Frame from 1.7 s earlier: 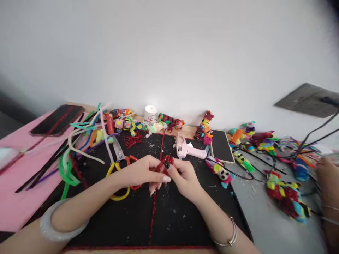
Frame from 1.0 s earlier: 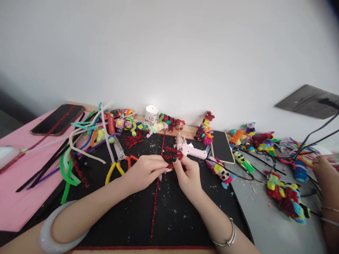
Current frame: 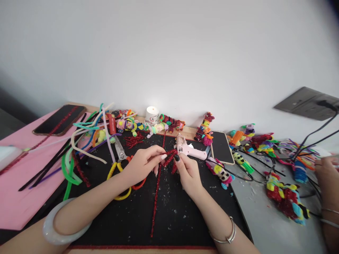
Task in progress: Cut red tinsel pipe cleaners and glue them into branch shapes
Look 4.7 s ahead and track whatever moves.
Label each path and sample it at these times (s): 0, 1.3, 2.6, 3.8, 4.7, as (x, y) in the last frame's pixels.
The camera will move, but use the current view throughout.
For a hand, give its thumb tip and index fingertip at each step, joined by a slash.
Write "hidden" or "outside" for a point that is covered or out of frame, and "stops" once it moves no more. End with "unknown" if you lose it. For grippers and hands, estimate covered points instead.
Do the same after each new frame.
red and yellow scissors: (124, 162) (124, 162) (162, 167) (169, 173) (174, 172)
folded red tinsel pipe cleaner: (171, 158) (147, 128) (117, 109) (152, 140) (152, 141)
left hand: (166, 155)/(166, 159) (144, 131)/(141, 132) (117, 113)/(114, 113) (153, 144)/(149, 146) (153, 144)/(148, 147)
right hand: (177, 157)/(179, 171) (174, 160)/(171, 164) (158, 185)/(155, 178) (174, 164)/(159, 182) (177, 158)/(170, 183)

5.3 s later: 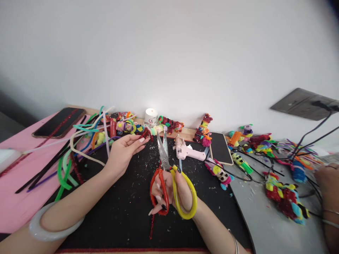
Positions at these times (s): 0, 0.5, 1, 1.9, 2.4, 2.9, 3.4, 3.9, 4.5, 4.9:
red and yellow scissors: (168, 175) (165, 178) (168, 175) (169, 176) (169, 176) (169, 176) (169, 175) (170, 176) (177, 174) (179, 174)
folded red tinsel pipe cleaner: (147, 133) (146, 137) (150, 143) (150, 144) (149, 142) (150, 143) (150, 144) (152, 147) (151, 146) (152, 151)
left hand: (144, 139)/(142, 137) (143, 139)/(142, 137) (145, 144)/(145, 142) (142, 143)/(145, 143) (145, 142)/(143, 142) (145, 143)/(142, 143) (144, 144)/(144, 145) (145, 146)/(146, 148) (151, 145)/(147, 146) (151, 147)/(149, 147)
right hand: (178, 169)/(158, 185) (172, 169)/(157, 191) (175, 167)/(160, 187) (173, 167)/(162, 189) (173, 165)/(162, 190) (170, 166)/(161, 191) (176, 165)/(164, 194) (173, 165)/(162, 193) (180, 165)/(168, 189) (185, 162)/(172, 185)

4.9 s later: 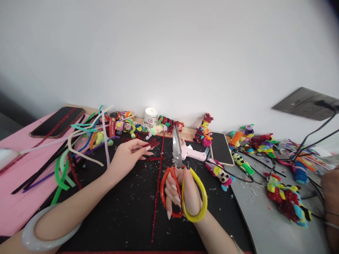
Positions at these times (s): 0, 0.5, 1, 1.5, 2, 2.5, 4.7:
red and yellow scissors: (180, 175) (179, 174) (179, 174) (179, 174) (178, 174) (175, 176) (138, 184)
folded red tinsel pipe cleaner: (152, 151) (152, 157) (150, 160) (151, 159) (150, 149) stops
long red tinsel pipe cleaner: (43, 139) (43, 139) (43, 139) (43, 139) (43, 139) (43, 139) (33, 121)
left hand: (151, 147)/(149, 147) (150, 150)/(152, 152) (150, 168)/(153, 154) (148, 159)/(153, 160) (148, 150)/(151, 150) (139, 139)/(144, 135) (53, 112)/(55, 118)
right hand: (185, 163)/(172, 187) (185, 162)/(172, 187) (184, 164)/(172, 187) (184, 163)/(172, 187) (185, 163)/(172, 187) (182, 166)/(169, 188) (136, 191)/(145, 193)

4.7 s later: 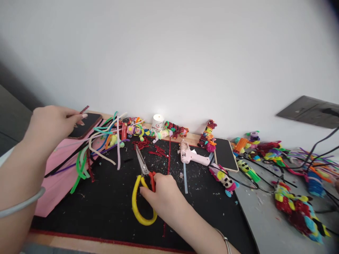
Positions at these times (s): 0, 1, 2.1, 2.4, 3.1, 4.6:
long red tinsel pipe cleaner: (68, 125) (78, 145) (95, 139) (128, 127) (182, 156) (181, 166)
bunch of colorful pipe cleaners: (91, 146) (92, 145) (73, 148) (74, 147) (77, 144) (77, 144)
left hand: (82, 117)/(81, 122) (108, 133)/(108, 134) (78, 146)/(75, 147) unknown
right hand: (144, 188)/(151, 191) (118, 145)/(123, 139) (123, 130)/(123, 136) (177, 115)/(176, 120) (184, 147)/(185, 147) (191, 163)/(190, 167)

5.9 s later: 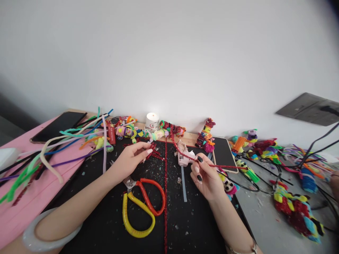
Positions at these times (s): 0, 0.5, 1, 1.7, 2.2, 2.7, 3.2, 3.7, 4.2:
long red tinsel pipe cleaner: (199, 162) (194, 167) (198, 169) (228, 186) (234, 201) (227, 204) (234, 200) (232, 195) (213, 202)
short red tinsel piece: (150, 149) (149, 148) (151, 148) (161, 165) (161, 168) (162, 171) (164, 174) (166, 174) (167, 172)
left hand: (153, 151)/(154, 149) (154, 150)/(154, 146) (154, 150)/(154, 150) (165, 164)/(162, 166) (169, 172)/(166, 173) (169, 173)/(166, 174) (165, 171)/(165, 176) (167, 171)/(168, 174) (169, 169)/(167, 171)
right hand: (199, 160)/(199, 161) (189, 163)/(184, 162) (186, 164)/(179, 165) (172, 179)/(171, 172) (169, 182)/(171, 177) (171, 180)/(173, 181) (172, 178)/(175, 178) (174, 173)/(175, 175) (175, 173)/(175, 173)

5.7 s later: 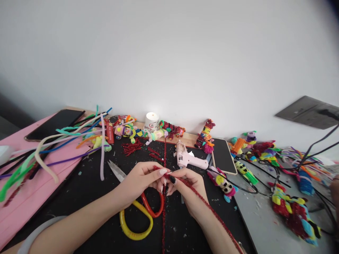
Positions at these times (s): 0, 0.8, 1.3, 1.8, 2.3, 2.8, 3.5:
long red tinsel pipe cleaner: (211, 209) (235, 207) (240, 200) (240, 199) (240, 197) (240, 196) (236, 202)
short red tinsel piece: (164, 176) (162, 167) stops
left hand: (167, 170)/(168, 176) (164, 164)/(166, 170) (168, 173)/(169, 173) (170, 171)/(162, 185) (169, 170)/(162, 185) (169, 173)/(163, 184) (165, 171)/(156, 182)
right hand: (171, 180)/(171, 177) (170, 177)/(171, 182) (167, 179)/(171, 186) (166, 180)/(174, 181) (167, 181)/(174, 183) (167, 180)/(174, 183) (171, 176)/(178, 193)

